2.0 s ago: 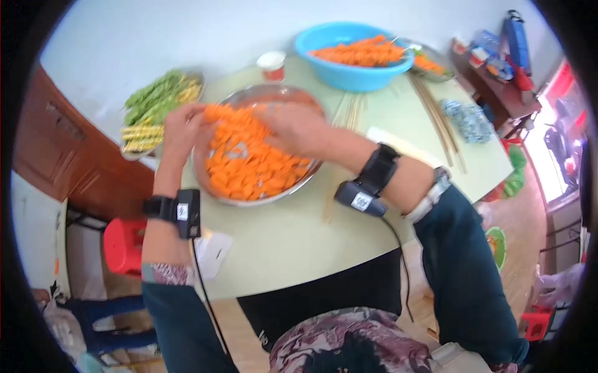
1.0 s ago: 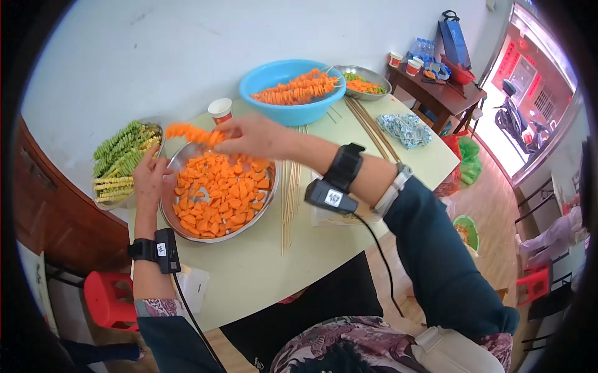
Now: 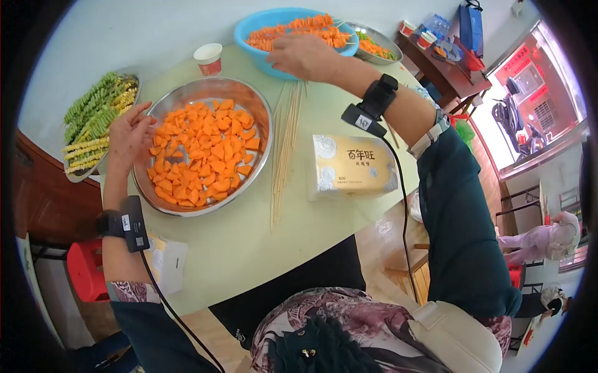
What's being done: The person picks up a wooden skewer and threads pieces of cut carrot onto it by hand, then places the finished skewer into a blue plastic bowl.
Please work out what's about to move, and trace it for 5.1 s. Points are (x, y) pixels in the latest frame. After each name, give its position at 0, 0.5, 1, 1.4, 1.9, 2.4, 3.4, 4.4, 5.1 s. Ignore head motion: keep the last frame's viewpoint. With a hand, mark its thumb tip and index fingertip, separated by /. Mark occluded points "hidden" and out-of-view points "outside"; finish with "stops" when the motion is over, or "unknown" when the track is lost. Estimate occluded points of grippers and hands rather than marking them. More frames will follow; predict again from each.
wooden skewer: hidden hidden hidden hidden hidden hidden (291, 143) (185, 92) (229, 100)
bunch of wooden skewers: (285, 151) (285, 151) (290, 159) (292, 154) (295, 156) (291, 144) (286, 174) stops
left hand: (146, 118)/(148, 103) (148, 122)/(152, 109) (149, 121)/(153, 109) (151, 123)/(155, 111) (149, 126)/(154, 114) (151, 126)/(156, 112) (152, 127)/(155, 114) (147, 122)/(152, 109) (161, 133)/(165, 121)
right hand: (282, 61)/(279, 55) (285, 101)/(272, 102) (300, 105)/(294, 103) (306, 99)/(286, 96) (309, 103)/(307, 95) (322, 92)/(311, 87) (298, 124)/(299, 122) (167, 98)/(160, 98) (187, 110)/(176, 103)

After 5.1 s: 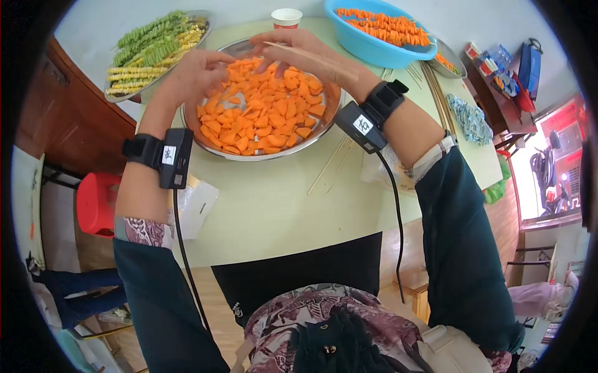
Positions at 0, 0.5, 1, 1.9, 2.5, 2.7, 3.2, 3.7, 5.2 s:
wooden skewer: (310, 58) (309, 28) (260, 83) (298, 28) (304, 24) (308, 26) (315, 36) (317, 36) (309, 63)
yellow and white tissue pack: (193, 205) (193, 205) (193, 205) (193, 205) (193, 205) (193, 205) (193, 205) (193, 205) (167, 205)
left hand: (227, 71)/(233, 63) (234, 88)/(240, 76) (218, 82)/(223, 68) (231, 72)/(237, 59) (284, 139)/(310, 120) (284, 132)/(300, 114) (295, 106)/(312, 91) (234, 110)/(238, 106) (172, 159)/(169, 162)
right hand: (266, 54)/(253, 46) (278, 45)/(277, 50) (275, 63)/(256, 54) (294, 17)/(282, 8) (295, 21)/outside (301, 17)/outside (310, 9)/outside (312, 10)/outside (296, 25)/(284, 15)

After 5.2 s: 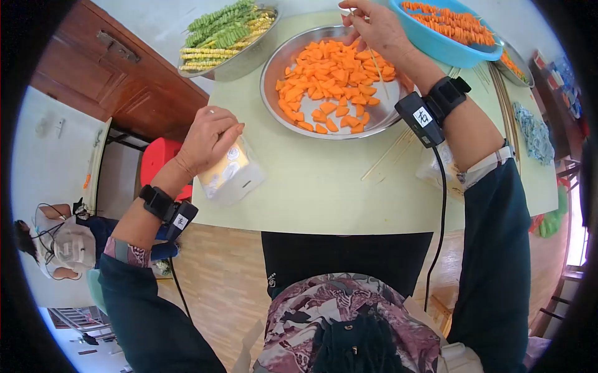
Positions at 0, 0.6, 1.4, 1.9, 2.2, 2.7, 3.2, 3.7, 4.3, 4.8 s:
wooden skewer: (371, 54) (369, 53) (384, 60) (395, 65) (399, 56) (388, 50) (374, 54) (372, 63) (372, 65) (371, 68)
yellow and white tissue pack: (227, 168) (265, 181) stops
left hand: (238, 129)/(235, 132) (256, 103)/(244, 102) (238, 91)/(222, 107) (328, 61)/(325, 63) (328, 70)/(334, 62) (329, 62)/(325, 65) (306, 39)/(310, 41) (301, 43)/(304, 45) (302, 42)/(304, 42) (306, 40)/(307, 41)
right hand: (355, 17)/(344, 7) (354, 26)/(340, 12) (356, 21)/(345, 15) (356, 48)/(344, 40) (358, 46)/(348, 45) (349, 22)/(342, 25) (344, 38)/(332, 40) (334, 48)/(324, 47) (334, 49)/(324, 44) (340, 50)/(327, 48)

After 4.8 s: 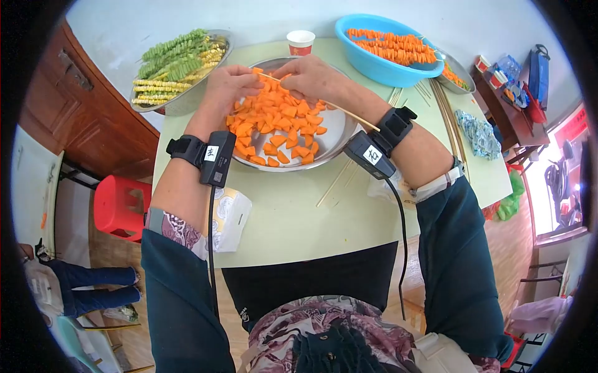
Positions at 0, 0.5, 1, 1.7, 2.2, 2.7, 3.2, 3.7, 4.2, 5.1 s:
wooden skewer: (320, 99) (317, 103) (315, 103) (315, 104) (313, 107) (313, 102) (290, 95) (290, 86) (268, 80) (270, 74)
piece of cut carrot: (257, 72) (257, 72) (258, 70) (258, 69) (260, 69) (281, 74) (245, 62) (276, 73) (242, 59) (260, 62)
left hand: (256, 74)/(257, 74) (253, 75)/(252, 74) (253, 72)/(254, 72) (254, 67)/(255, 65) (256, 69)/(256, 67) (276, 75)/(277, 73) (242, 65)/(244, 61) (268, 71)/(269, 70) (240, 62)/(239, 59) (255, 64)/(256, 61)
right hand: (290, 83)/(277, 81) (286, 84)/(277, 80) (285, 82)/(280, 82) (283, 83)/(281, 84) (282, 85)/(284, 87) (287, 82)/(290, 85) (277, 83)/(275, 89) (284, 80)/(289, 85) (276, 87)/(285, 97) (280, 84)/(284, 91)

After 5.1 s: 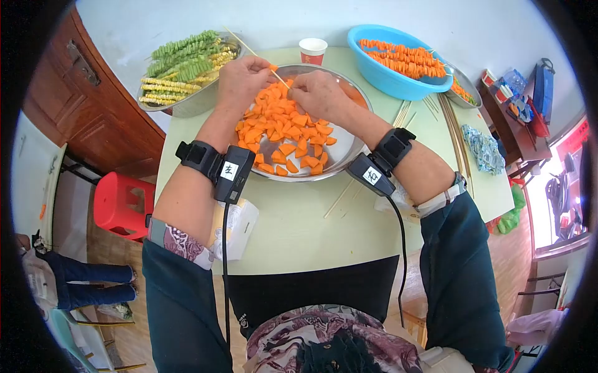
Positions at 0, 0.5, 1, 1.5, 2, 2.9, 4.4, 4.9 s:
wooden skewer: (283, 81) (285, 74) (272, 79) (280, 87) (300, 75) (285, 76) (280, 84) (279, 84)
piece of cut carrot: (273, 68) (293, 80) hidden hidden hidden hidden hidden hidden
piece of cut carrot: hidden hidden hidden hidden (283, 86) (252, 64) (224, 57) (225, 55)
left hand: (268, 70)/(269, 67) (287, 81)/(289, 77) (255, 61)/(244, 60) (261, 61)/(261, 59) (284, 97)/(279, 96) (255, 68)/(258, 69) (218, 59)/(219, 54) (221, 60)/(222, 54)
right hand: (293, 93)/(296, 100) (301, 85)/(300, 98) (294, 97)/(297, 107) (282, 78)/(301, 89) (299, 82)/(291, 82) (295, 83)/(279, 79) (296, 93)/(277, 83) (296, 91)/(279, 84)

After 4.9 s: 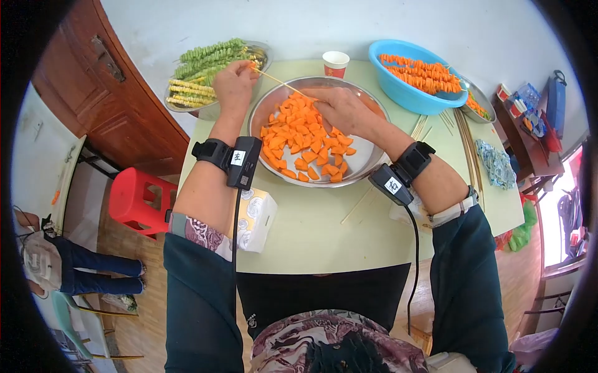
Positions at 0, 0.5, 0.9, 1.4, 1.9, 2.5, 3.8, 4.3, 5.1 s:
wooden skewer: (305, 95) (308, 94) (311, 92) (312, 95) (313, 95) (323, 92) (313, 88) (314, 82) (338, 89)
piece of cut carrot: (253, 64) (255, 65) (256, 65) (258, 65) (276, 71) (320, 89) (301, 74) (318, 88) hidden
left hand: (249, 68)/(250, 63) (250, 69)/(251, 63) (251, 68)/(254, 63) (256, 68)/(257, 62) (270, 70)/(272, 64) (316, 91)/(320, 86) (296, 77)/(300, 72) (312, 89)/(318, 84) (324, 103)/(334, 96)
right hand: (320, 102)/(304, 95) (322, 104)/(304, 95) (325, 103)/(308, 87) (320, 102)/(305, 90) (318, 101)/(304, 94) (323, 96)/(321, 88) (319, 93)/(320, 105) (321, 93)/(319, 103) (332, 80)/(331, 82)

